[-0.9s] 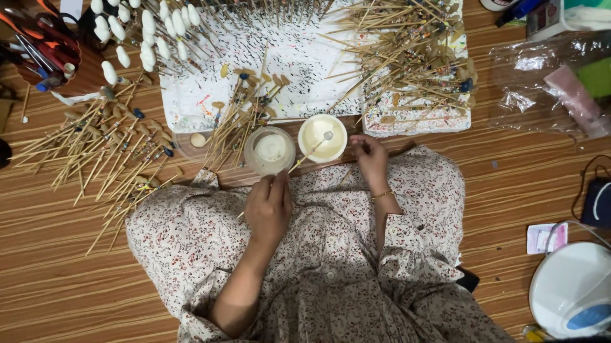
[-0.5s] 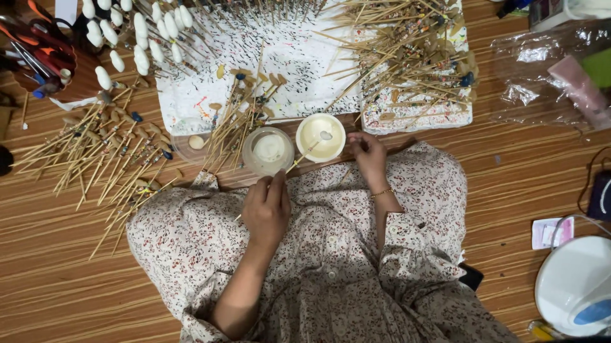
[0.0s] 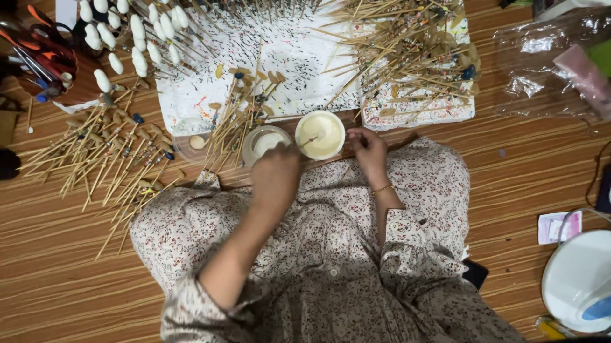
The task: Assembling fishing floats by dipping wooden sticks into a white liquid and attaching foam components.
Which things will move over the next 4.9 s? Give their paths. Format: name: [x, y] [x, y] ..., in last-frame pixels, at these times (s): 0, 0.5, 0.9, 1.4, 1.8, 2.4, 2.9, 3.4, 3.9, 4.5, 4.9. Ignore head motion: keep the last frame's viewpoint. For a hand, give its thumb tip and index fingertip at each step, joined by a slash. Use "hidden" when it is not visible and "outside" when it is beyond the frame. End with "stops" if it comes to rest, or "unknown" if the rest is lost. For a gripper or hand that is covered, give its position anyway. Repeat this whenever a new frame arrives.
wooden float stick with white tip: [298, 148] hidden hidden hidden [287, 161] [287, 174] [287, 171] [286, 169] [284, 170] [279, 173] [279, 173]
left hand: [287, 155]/[290, 153] [305, 130]/[309, 134] [309, 133]/[313, 137] [311, 135]/[315, 140] [278, 173]/[276, 170] [276, 187]/[273, 186] [287, 174]/[281, 179] [283, 177]/[279, 179] [283, 175]/[279, 176] [269, 181]/[273, 174] [269, 181]/[272, 175]

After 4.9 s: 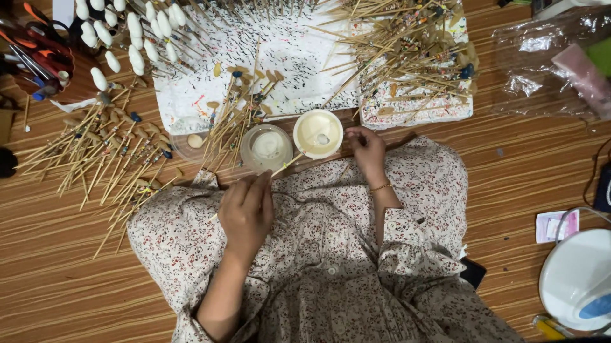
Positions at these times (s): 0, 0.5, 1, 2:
wooden float stick with white tip: [276, 172] [281, 193] [286, 202] hidden
left hand: [265, 180]/[268, 174] [282, 194]/[285, 192] [281, 205]/[286, 205] [269, 148]/[267, 152]

